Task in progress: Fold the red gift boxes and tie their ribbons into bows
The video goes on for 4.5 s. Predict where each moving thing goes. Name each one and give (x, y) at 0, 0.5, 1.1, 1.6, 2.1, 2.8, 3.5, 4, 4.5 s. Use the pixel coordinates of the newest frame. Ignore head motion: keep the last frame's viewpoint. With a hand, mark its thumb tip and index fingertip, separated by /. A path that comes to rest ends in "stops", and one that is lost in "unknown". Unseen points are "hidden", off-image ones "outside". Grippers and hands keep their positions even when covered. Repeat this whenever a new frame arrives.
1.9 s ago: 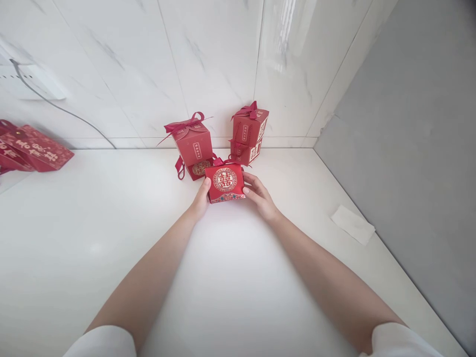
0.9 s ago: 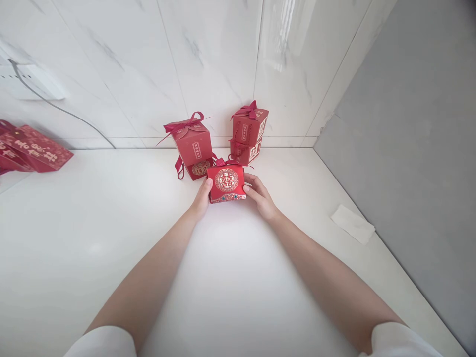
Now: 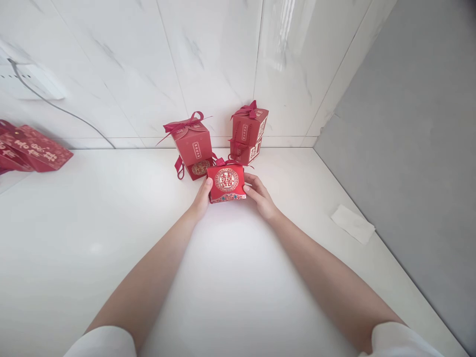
red gift box with round gold emblem and ribbon bow: (227, 183) (235, 176) (235, 177) (233, 177) (237, 178) stops
left hand: (208, 177)/(219, 169) (221, 187)/(217, 167) (215, 179)/(223, 176) (226, 186)/(225, 174) (222, 183)/(224, 173) stops
right hand: (245, 186)/(242, 175) (253, 176)/(244, 174) (251, 178)/(246, 173) (247, 181)/(247, 174) (241, 188)/(248, 172) (241, 188)/(248, 171) (248, 181)/(248, 173) (248, 181)/(247, 173) (258, 175)/(247, 172)

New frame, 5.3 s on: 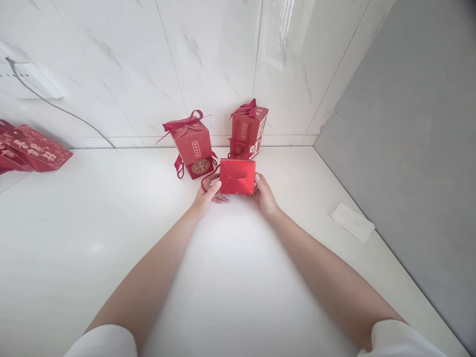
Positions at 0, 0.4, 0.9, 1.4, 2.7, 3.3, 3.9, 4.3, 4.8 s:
red gift box with round gold emblem and ribbon bow: (237, 177) (236, 176) (236, 172) (233, 174) (229, 180) (232, 181) stops
left hand: (221, 180)/(222, 175) (219, 178)/(222, 175) (212, 181)/(222, 170) (225, 186)/(224, 167) (225, 200)/(217, 170) (221, 197)/(218, 166) (218, 195)/(218, 169) (219, 195)/(218, 169) (215, 190)/(222, 177)
right hand: (256, 174)/(248, 173) (255, 175)/(248, 173) (256, 176)/(251, 166) (249, 182)/(250, 161) (256, 180)/(252, 174) (246, 183)/(245, 170) (248, 186)/(245, 173) (248, 185)/(245, 172) (250, 181)/(250, 171)

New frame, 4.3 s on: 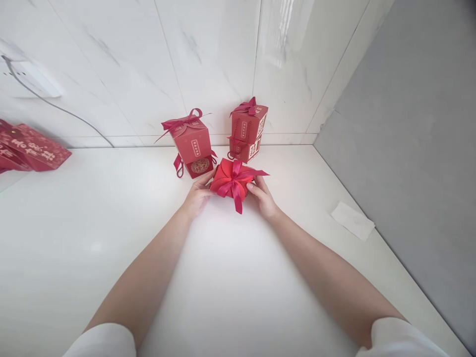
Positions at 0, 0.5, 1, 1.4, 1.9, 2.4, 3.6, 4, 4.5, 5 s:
red gift box with round gold emblem and ribbon bow: (233, 180) (233, 182) (229, 198) (230, 199) (225, 210) (226, 215) (237, 232) stops
left hand: (218, 194)/(218, 168) (215, 189)/(221, 176) (201, 171)/(213, 174) (218, 171)/(219, 173) (218, 198)/(212, 202) (223, 198)/(212, 209) (234, 222)/(232, 219) (234, 224)/(232, 222) (233, 224)/(231, 222) (233, 220)/(230, 216)
right hand: (248, 184)/(245, 171) (250, 180)/(249, 170) (268, 176)/(247, 188) (265, 167)/(259, 171) (249, 182)/(250, 206) (237, 199)/(240, 205) (242, 215)/(247, 223) (240, 219)/(237, 226) (234, 219)/(234, 226) (241, 201)/(240, 217)

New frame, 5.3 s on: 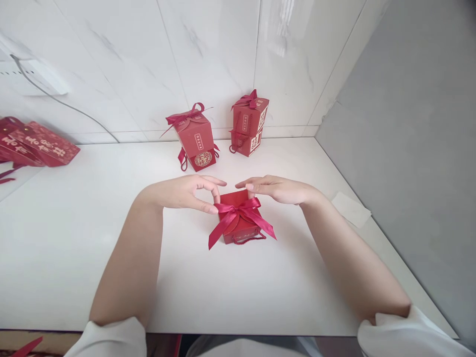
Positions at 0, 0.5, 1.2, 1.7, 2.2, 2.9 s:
red gift box with round gold emblem and ribbon bow: (239, 218) (239, 219) (238, 224) (238, 225) (239, 226) (242, 170)
left hand: (222, 210)/(218, 207) (224, 213)/(220, 213) (211, 218)/(215, 223) (220, 209)/(229, 207) (216, 197)/(220, 190) (236, 198)/(230, 131)
right hand: (244, 189)/(253, 206) (243, 191)/(243, 206) (258, 213)/(259, 217) (253, 207)/(242, 199) (256, 244)/(229, 192) (255, 181)/(254, 129)

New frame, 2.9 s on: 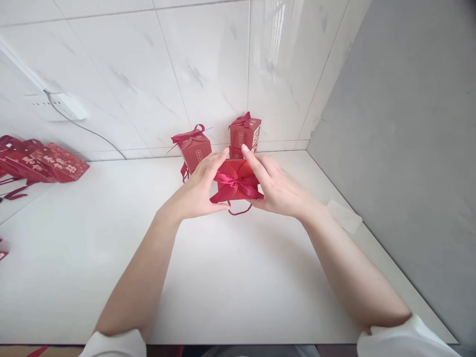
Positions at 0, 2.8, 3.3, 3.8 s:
left hand: (232, 206)/(225, 150) (207, 203)/(210, 201) (195, 190)/(189, 183) unknown

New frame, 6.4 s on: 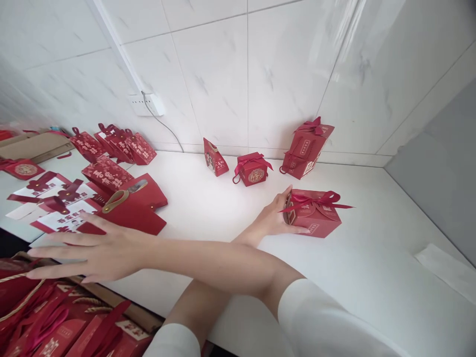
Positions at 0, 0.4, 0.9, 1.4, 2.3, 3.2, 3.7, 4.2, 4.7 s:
pale red gift box with gold label and ribbon bow: (314, 213) (312, 213) (311, 211) (309, 208) (305, 202) (289, 207) (284, 211) (289, 211) (290, 220)
red triangular gift box with gold tie: (215, 159) (215, 159) (217, 151) (226, 151) stops
right hand: (91, 261)/(45, 271) (102, 238)/(84, 234) (211, 171)/(202, 160) (298, 199)/(297, 185) (321, 200)/(319, 188) (304, 215)/(304, 200) (306, 225)/(311, 211) (271, 242)/(257, 237) (314, 240)/(300, 249)

